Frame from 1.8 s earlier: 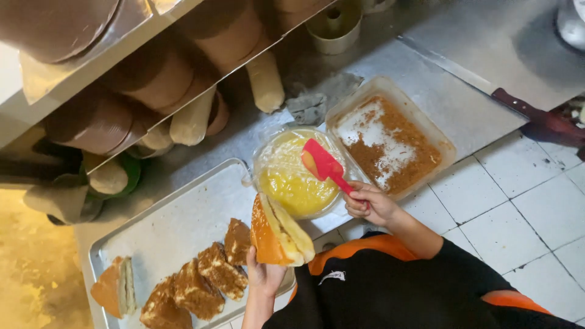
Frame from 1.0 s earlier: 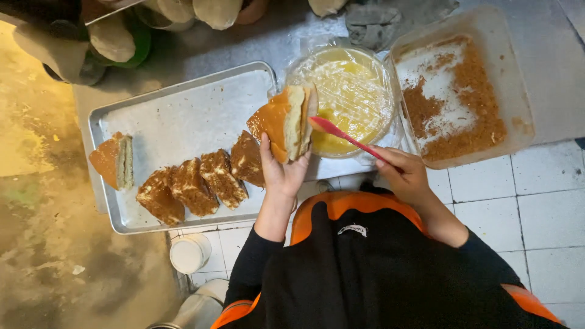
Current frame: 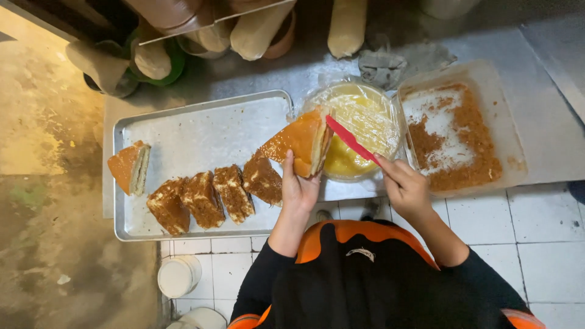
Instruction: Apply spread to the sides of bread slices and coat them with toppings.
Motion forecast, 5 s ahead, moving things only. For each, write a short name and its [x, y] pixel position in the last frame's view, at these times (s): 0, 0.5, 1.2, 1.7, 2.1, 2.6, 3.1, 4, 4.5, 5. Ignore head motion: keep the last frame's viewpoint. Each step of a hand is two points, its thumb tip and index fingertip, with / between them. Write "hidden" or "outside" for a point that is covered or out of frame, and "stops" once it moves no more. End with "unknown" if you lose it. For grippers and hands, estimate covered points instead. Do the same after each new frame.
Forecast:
triangular sesame bread slice: [298, 143] [293, 141] [294, 130] [328, 129] [328, 125] [324, 122] [326, 123] [314, 127] stops
red spatula: [352, 142] [346, 151] [353, 146] [370, 155] [376, 130] [376, 134] [381, 125] [362, 168] [362, 158] [363, 150]
left hand: [288, 148]/[301, 145] [281, 147]/[296, 145] [279, 141]/[293, 138] [305, 142]/[329, 132] [311, 136]/[331, 128] [308, 129]/[324, 124] [310, 132]/[328, 127] [301, 134]/[315, 126] stops
right hand: [387, 173]/[377, 161] [384, 178]/[373, 168] [385, 170]/[378, 155] [403, 164]/[399, 157] [417, 152]/[403, 140] [415, 157]/[404, 145] [420, 147]/[409, 135] [405, 176]/[388, 169] [398, 179]/[386, 167] [401, 174]/[388, 162]

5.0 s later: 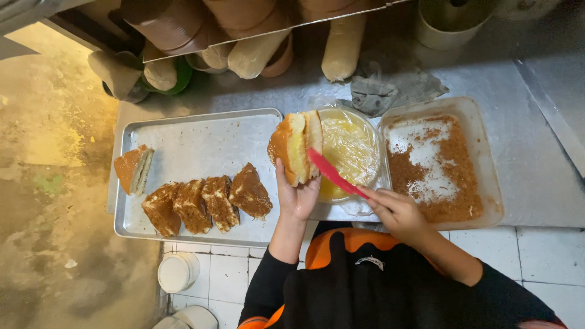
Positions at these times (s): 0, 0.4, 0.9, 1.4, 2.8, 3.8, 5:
triangular sesame bread slice: [295, 146] [301, 150] [293, 146] [307, 161] [251, 171] [295, 153] [298, 140]
red spatula: [335, 176] [341, 154] [342, 182] [380, 134] [326, 191] [345, 141] [351, 145]
left hand: [278, 157]/[300, 148] [283, 155]/[304, 144] [274, 155]/[298, 147] [282, 165]/[311, 157] [243, 181]/[251, 168] [282, 158]/[294, 146] [281, 146]/[300, 135]
right hand: [370, 203]/[358, 190] [382, 183]/[370, 169] [384, 203]/[374, 194] [419, 160]/[416, 148] [348, 202]/[341, 194] [377, 180]/[369, 164] [381, 179]/[370, 163]

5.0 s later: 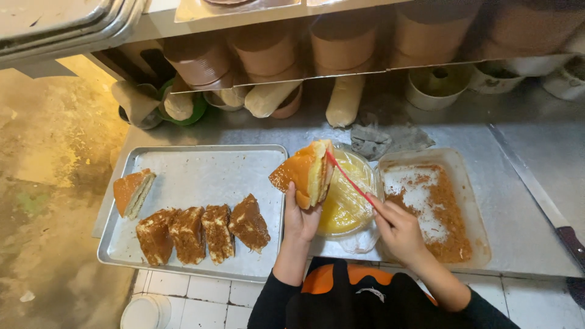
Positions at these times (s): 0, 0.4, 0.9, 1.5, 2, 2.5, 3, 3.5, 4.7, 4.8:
triangular sesame bread slice: [304, 174] [294, 169] [272, 181] [315, 193] [331, 202] [419, 209] [570, 202] outside outside outside
red spatula: [352, 182] [339, 205] [337, 204] [339, 213] stops
clear plastic tub of brown topping: [431, 208] [431, 208] [431, 208] [431, 208] [431, 208] [431, 208] [424, 205] [439, 204] [462, 196] [448, 186]
left hand: [289, 177]/[305, 170] [284, 179]/[296, 167] [264, 192]/[273, 178] [317, 202]/[299, 176] [304, 208]/[320, 197] [356, 222]/[364, 209] [398, 226]/[372, 207] [402, 231]/[399, 235] [407, 227]/[406, 233] [403, 224]/[399, 229]
right hand: [378, 216]/[369, 199] [365, 235]/[357, 216] [360, 224]/[350, 207] [330, 231]/[329, 203] [325, 232]/[349, 202] [429, 219]/[438, 203] outside outside outside outside

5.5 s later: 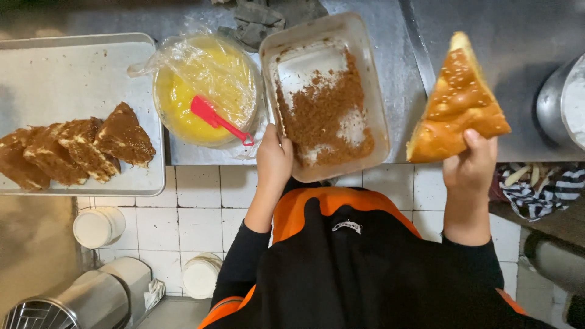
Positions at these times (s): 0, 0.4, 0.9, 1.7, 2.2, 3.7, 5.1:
triangular sesame bread slice: [457, 105] [352, 90] [318, 108] [326, 97] [311, 94] [316, 116] [333, 100]
left hand: [282, 140]/[280, 141] [285, 137]/[285, 137] [280, 151]/[279, 141] [287, 132]/[289, 121] [276, 101]/[287, 86] [289, 111]/[277, 108] [304, 87]/[310, 89]
right hand: [466, 130]/[477, 97] [337, 129]/[383, 91] [321, 126]/[333, 81] [331, 112]/[365, 52] [327, 127]/[347, 71] [357, 136]/[344, 110] [349, 108]/[348, 89]

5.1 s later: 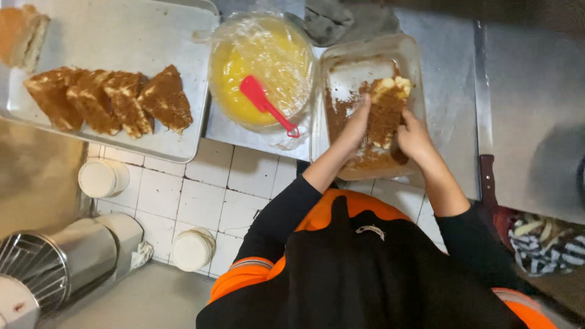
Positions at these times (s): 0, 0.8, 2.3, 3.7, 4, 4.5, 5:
triangular sesame bread slice: [386, 111] [399, 95] [365, 118] stops
left hand: [369, 92]/[367, 95] [340, 107]/[375, 96] [352, 132]/[355, 119] [351, 126]/[351, 117] stops
right hand: [398, 123]/[400, 104] [418, 128]/[418, 96] [388, 139]/[388, 130] [377, 153]/[378, 155] [389, 161]/[395, 152] [384, 137]/[386, 128] [383, 132]/[377, 126]

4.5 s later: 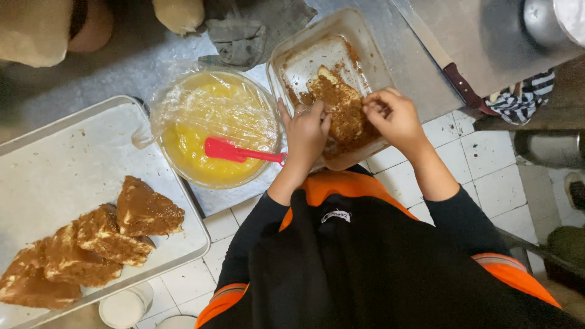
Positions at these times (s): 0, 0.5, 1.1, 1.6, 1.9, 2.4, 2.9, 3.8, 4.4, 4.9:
triangular sesame bread slice: [337, 105] [336, 106] [338, 105] [332, 107] [354, 88] [354, 108] [370, 86] [375, 74] [269, 88] [169, 101]
left hand: [330, 119]/[324, 113] [330, 120]/[325, 114] [328, 120]/[312, 97] [338, 141]/[307, 108] [318, 159]/[294, 132] [296, 179]/[270, 163] [301, 199]/[282, 189] [251, 232]/[229, 229] outside outside
right hand: [367, 110]/[365, 102] [363, 106]/[354, 105] [368, 106]/[366, 105] [331, 113]/[373, 59] [364, 103]/[417, 39] [358, 112]/[375, 40] [388, 73]/[409, 12] [393, 77]/[376, 65] unknown

